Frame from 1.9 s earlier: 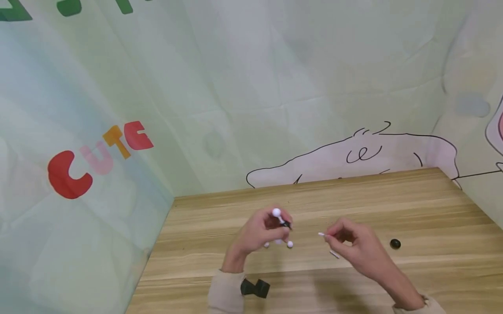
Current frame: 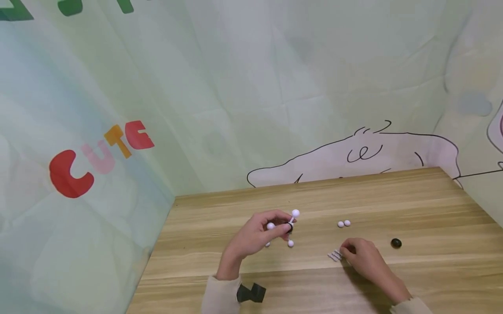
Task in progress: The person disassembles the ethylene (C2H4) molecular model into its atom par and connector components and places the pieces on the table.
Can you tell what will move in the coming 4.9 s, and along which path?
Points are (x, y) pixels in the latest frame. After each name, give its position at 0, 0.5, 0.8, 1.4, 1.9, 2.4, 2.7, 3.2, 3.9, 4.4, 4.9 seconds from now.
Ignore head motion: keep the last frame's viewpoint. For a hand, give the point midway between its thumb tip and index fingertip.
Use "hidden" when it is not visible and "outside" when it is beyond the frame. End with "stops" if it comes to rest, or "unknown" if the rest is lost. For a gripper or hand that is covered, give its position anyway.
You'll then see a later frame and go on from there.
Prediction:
black carbon atom ball: (289, 228) (293, 230) (300, 233) (297, 231) (296, 234) (279, 223) (257, 218) (274, 223) (286, 229) (289, 231) (291, 230)
white hydrogen atom ball: (296, 213) (308, 223) (316, 230) (316, 236) (316, 241) (332, 237) (361, 210) (357, 216) (352, 222) stops
short gray connector rod: (292, 220) (301, 226) (308, 232) (307, 234) (308, 239) (289, 226) (268, 219) (284, 225) (297, 229) (300, 232) (301, 230)
white hydrogen atom ball: (270, 227) (278, 226) (286, 226) (289, 219) (288, 221) (269, 210) (247, 209) (262, 223) (273, 228) (275, 229) (278, 229)
short gray connector rod: hidden (286, 229) (293, 230) (293, 226) (292, 229) (274, 218) (253, 215) (268, 223) (280, 229) (283, 230) (285, 230)
left hand: (282, 224) (287, 230) (293, 234) (297, 235) (295, 237) (270, 224) (258, 220) (273, 225) (282, 230) stops
right hand: (329, 249) (325, 231) (309, 226) (304, 236) (304, 240) (320, 235) (347, 212) (344, 216) (341, 220) (340, 220) (340, 215)

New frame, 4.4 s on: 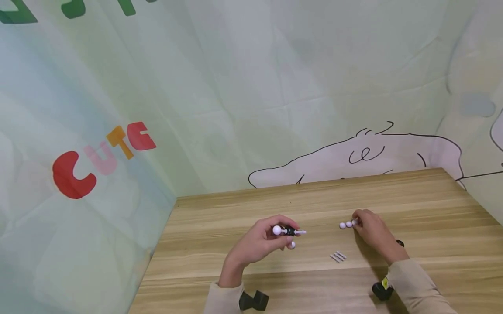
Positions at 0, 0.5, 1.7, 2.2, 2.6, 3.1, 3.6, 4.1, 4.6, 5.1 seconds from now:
black carbon atom ball: (290, 232) (292, 231) (298, 236) (263, 219) (273, 223) (282, 227) (291, 230) (297, 232) (298, 236) (298, 239)
short gray connector rod: (301, 233) (302, 231) (307, 236) (335, 221) (341, 245) (343, 254) stops
white hydrogen atom ball: (277, 230) (279, 231) (286, 230) (249, 214) (269, 207) (282, 212) (295, 218) (316, 234) (318, 241) (319, 247)
short gray connector rod: (284, 231) (286, 231) (293, 234) (256, 218) (271, 216) (282, 220) (293, 225) (307, 234) (309, 239) (310, 244)
left hand: (285, 232) (284, 231) (289, 236) (259, 221) (266, 221) (273, 225) (285, 229) (296, 235) (298, 240) (298, 243)
right hand: (342, 221) (342, 217) (299, 235) (327, 223) (333, 244) (333, 251) (333, 250) (308, 232) (304, 240) (307, 246)

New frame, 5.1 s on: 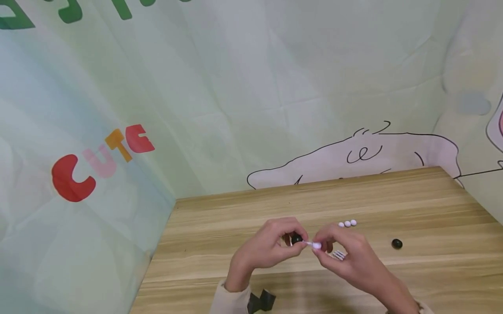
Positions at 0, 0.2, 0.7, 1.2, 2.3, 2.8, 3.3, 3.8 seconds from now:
black carbon atom ball: (296, 239) (296, 240) (294, 244) (260, 230) (284, 239) (286, 240) (290, 239) (295, 237)
white hydrogen atom ball: (317, 246) (316, 248) (313, 253) (358, 218) stops
short gray connector rod: (308, 243) (308, 245) (306, 250) (271, 232) (295, 241) (297, 242) (301, 240) (304, 237)
left hand: (296, 243) (296, 245) (293, 249) (263, 235) (282, 243) (284, 244) (284, 240) (290, 239)
right hand: (305, 245) (303, 246) (302, 254) (340, 219) (346, 220) (347, 220) (328, 210) (298, 233)

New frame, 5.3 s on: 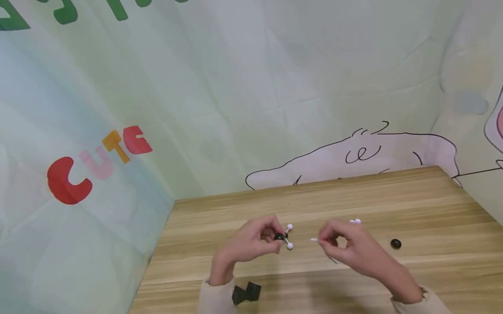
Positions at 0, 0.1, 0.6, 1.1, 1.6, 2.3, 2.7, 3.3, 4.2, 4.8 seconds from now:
black carbon atom ball: (279, 237) (258, 229) (262, 232) (271, 236) (287, 237) (322, 235) (341, 235) (360, 239) (378, 242) hidden
short gray connector rod: (315, 240) (337, 227) (343, 248) (343, 252) stops
left hand: (272, 239) (256, 231) (257, 233) (265, 236) (281, 237) (311, 234) (330, 234) (350, 236) (365, 240) (370, 240)
right hand: (312, 241) (327, 231) (334, 248) (333, 250) (332, 249) (344, 243) (371, 234) (396, 231) (407, 233) (404, 236)

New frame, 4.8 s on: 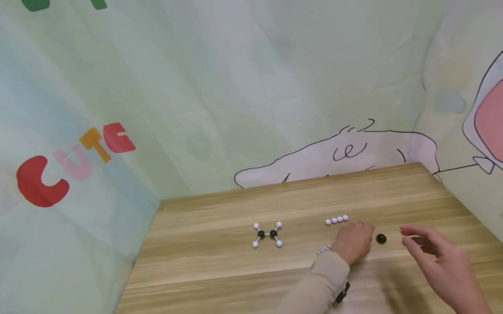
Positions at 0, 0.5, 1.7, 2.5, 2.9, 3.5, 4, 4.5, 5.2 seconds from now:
ethylene ball-and-stick model: (267, 234) (267, 234) (272, 234) (272, 233) (274, 232) (301, 240) (310, 249) (309, 247) (307, 245)
white hydrogen atom ball: (279, 225) (279, 225) (279, 225) (278, 224) (283, 221) (315, 228) (328, 237) (331, 240) (329, 244)
short gray connector rod: (276, 229) (276, 229) (277, 229) (276, 229) (280, 227) (312, 233) (323, 243) (325, 244) (321, 244)
left hand: (357, 236) (358, 239) (266, 225) (266, 234) (271, 232) (300, 241) (310, 250) (309, 247) (308, 246)
right hand: (389, 232) (389, 233) (379, 234) (375, 236) (365, 233) (342, 229) (320, 233) (317, 238) (316, 243)

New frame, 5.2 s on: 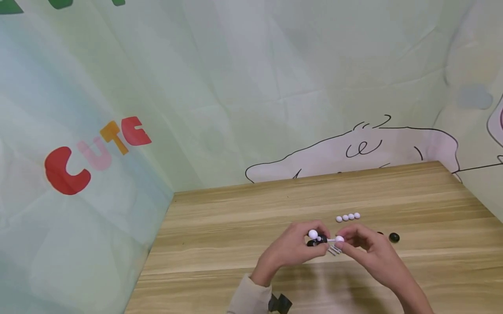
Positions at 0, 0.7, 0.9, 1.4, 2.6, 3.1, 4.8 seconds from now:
ethylene ball-and-stick model: (317, 241) (314, 239) (314, 239) (283, 222) (298, 232) (301, 232) (290, 226)
white hydrogen atom ball: (340, 241) (337, 242) (337, 243) (372, 229) (363, 214) (363, 214) hidden
short gray connector rod: (331, 240) (329, 241) (329, 242) (297, 220) (311, 228) (314, 228) (329, 224)
left hand: (318, 242) (315, 242) (315, 242) (288, 222) (296, 230) (298, 231) (282, 224)
right hand: (327, 239) (323, 242) (323, 243) (355, 226) (351, 213) (351, 213) (331, 222)

